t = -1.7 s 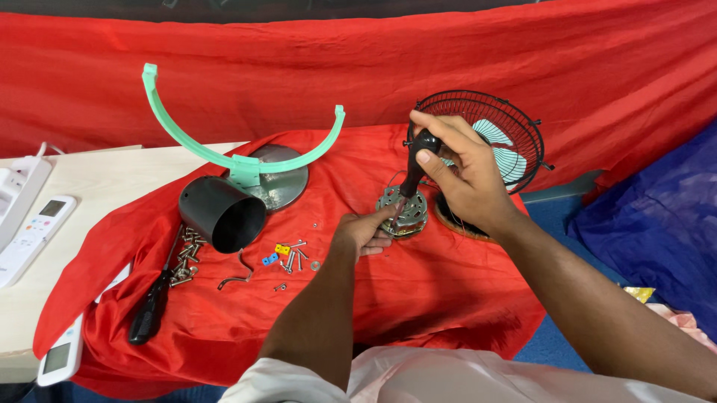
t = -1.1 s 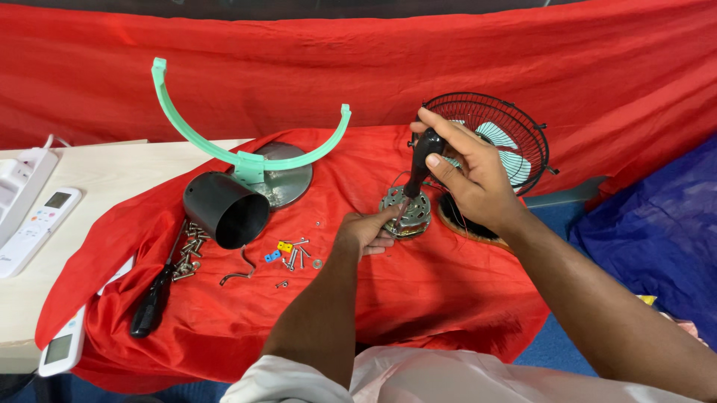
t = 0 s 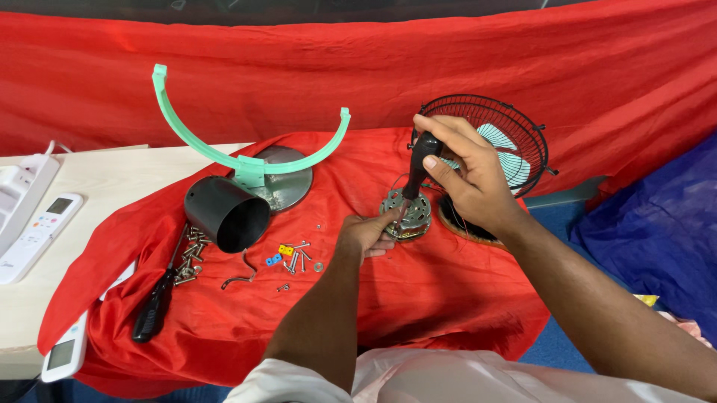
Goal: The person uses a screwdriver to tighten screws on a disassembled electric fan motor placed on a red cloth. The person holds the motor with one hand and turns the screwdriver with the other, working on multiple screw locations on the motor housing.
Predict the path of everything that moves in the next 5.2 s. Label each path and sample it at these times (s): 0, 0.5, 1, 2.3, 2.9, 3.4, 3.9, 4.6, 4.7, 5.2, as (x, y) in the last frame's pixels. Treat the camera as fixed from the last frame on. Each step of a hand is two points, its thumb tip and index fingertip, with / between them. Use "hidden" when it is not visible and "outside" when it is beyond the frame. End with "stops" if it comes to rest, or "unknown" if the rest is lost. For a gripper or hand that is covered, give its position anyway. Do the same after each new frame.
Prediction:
right hand: (426, 161)/(417, 120) (423, 168)/(416, 129) (424, 163)/(417, 122) (417, 163)/(405, 122) (413, 176)/(410, 140) (418, 175)/(408, 135) (422, 167)/(415, 131) (420, 175)/(411, 133) stops

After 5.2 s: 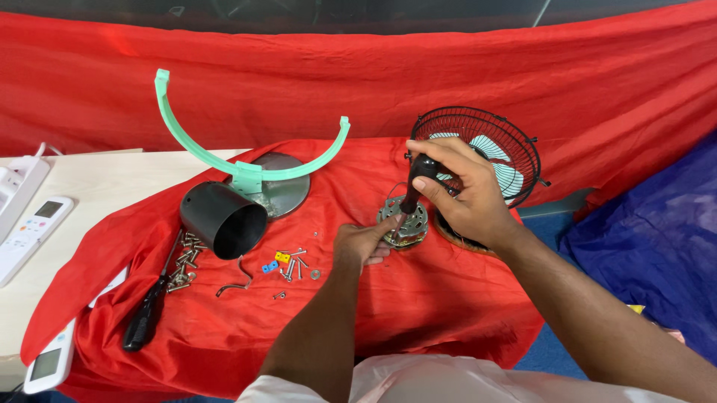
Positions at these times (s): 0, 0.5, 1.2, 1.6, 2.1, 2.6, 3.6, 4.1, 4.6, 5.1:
right hand: (417, 183)/(411, 144) (423, 180)/(417, 140) (419, 173)/(418, 144) (426, 171)/(416, 135) (433, 171)/(420, 136) (438, 173)/(418, 134) (428, 176)/(418, 140) (420, 178)/(414, 143) (413, 176)/(408, 142) (409, 172)/(408, 139)

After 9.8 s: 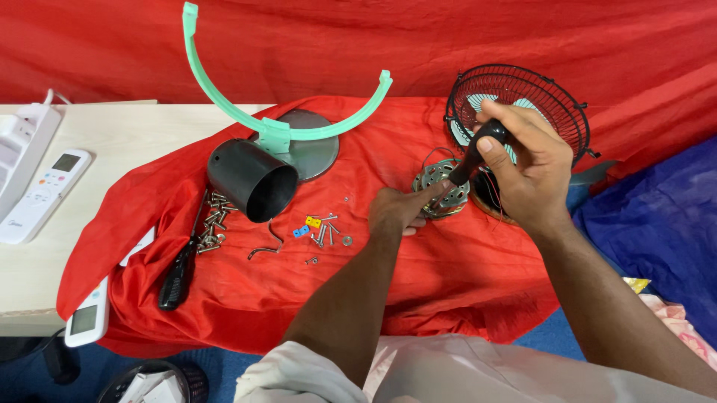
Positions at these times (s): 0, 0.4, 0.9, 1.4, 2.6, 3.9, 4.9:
right hand: (480, 139)/(485, 106) (486, 143)/(475, 112) (489, 141)/(482, 109) (485, 136)/(486, 107) (487, 138)/(485, 108) (495, 144)/(486, 110) (477, 142)/(488, 116)

